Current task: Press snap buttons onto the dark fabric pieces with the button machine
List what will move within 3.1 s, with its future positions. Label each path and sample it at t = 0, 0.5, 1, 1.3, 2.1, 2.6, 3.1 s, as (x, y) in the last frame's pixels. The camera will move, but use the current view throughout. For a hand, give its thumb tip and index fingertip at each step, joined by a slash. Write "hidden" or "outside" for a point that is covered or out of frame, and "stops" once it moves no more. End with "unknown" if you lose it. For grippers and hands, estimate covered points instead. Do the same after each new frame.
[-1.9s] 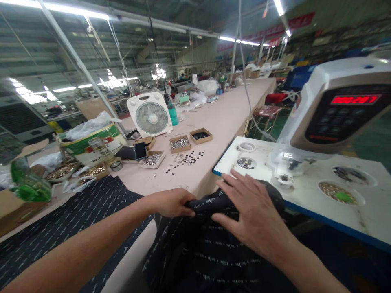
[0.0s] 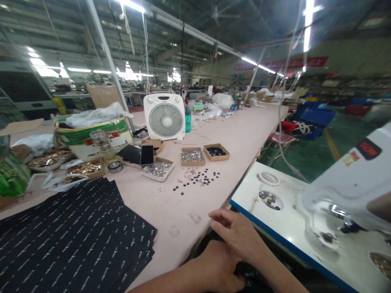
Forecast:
dark patterned fabric piece: (252, 278) outside outside outside outside outside outside
small black snap button: hidden (183, 192) (203, 200) (259, 287) outside outside hidden
right hand: (213, 222)/(208, 219) (185, 192)/(183, 195) (207, 203)/(206, 205) (262, 288)/(261, 283) outside outside outside

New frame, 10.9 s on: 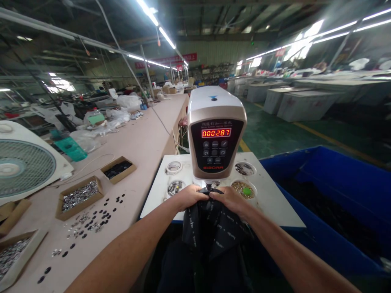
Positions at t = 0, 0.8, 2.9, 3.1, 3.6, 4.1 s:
dark patterned fabric piece: (211, 228) (208, 227) outside outside hidden hidden
right hand: (210, 193)/(213, 201) (212, 188)/(214, 189) (361, 222)/(354, 228) (361, 225)/(357, 232) unknown

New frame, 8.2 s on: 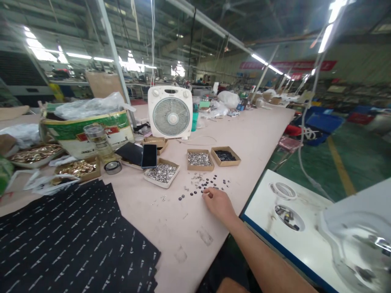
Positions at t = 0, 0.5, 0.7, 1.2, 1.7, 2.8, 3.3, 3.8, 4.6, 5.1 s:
small black snap button: (203, 191) (205, 191) (235, 241) outside outside hidden hidden hidden hidden hidden
right hand: (205, 195)/(202, 195) (209, 195)/(207, 198) (237, 240)/(237, 242) outside outside outside outside outside outside outside

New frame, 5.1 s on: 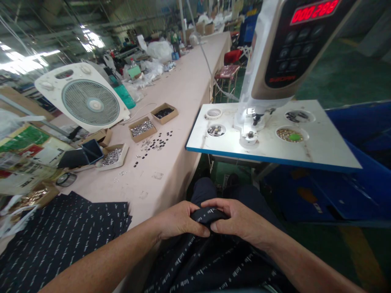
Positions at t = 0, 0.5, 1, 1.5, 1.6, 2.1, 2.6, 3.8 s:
dark patterned fabric piece: (211, 256) (208, 258) (213, 257) (214, 260) (214, 260) (212, 252) (213, 258) (211, 222)
left hand: (209, 236)/(205, 229) (208, 238)/(206, 231) (212, 232)/(211, 228) (212, 235)/(212, 229) (211, 237)/(211, 230) (201, 229)/(200, 219) (205, 228)/(201, 226) (208, 207)/(209, 201)
right hand: (213, 227)/(200, 208) (216, 228)/(199, 211) (215, 226)/(201, 209) (216, 235)/(201, 209) (215, 235)/(200, 209) (216, 227)/(199, 202) (217, 227)/(202, 200) (211, 191)/(212, 198)

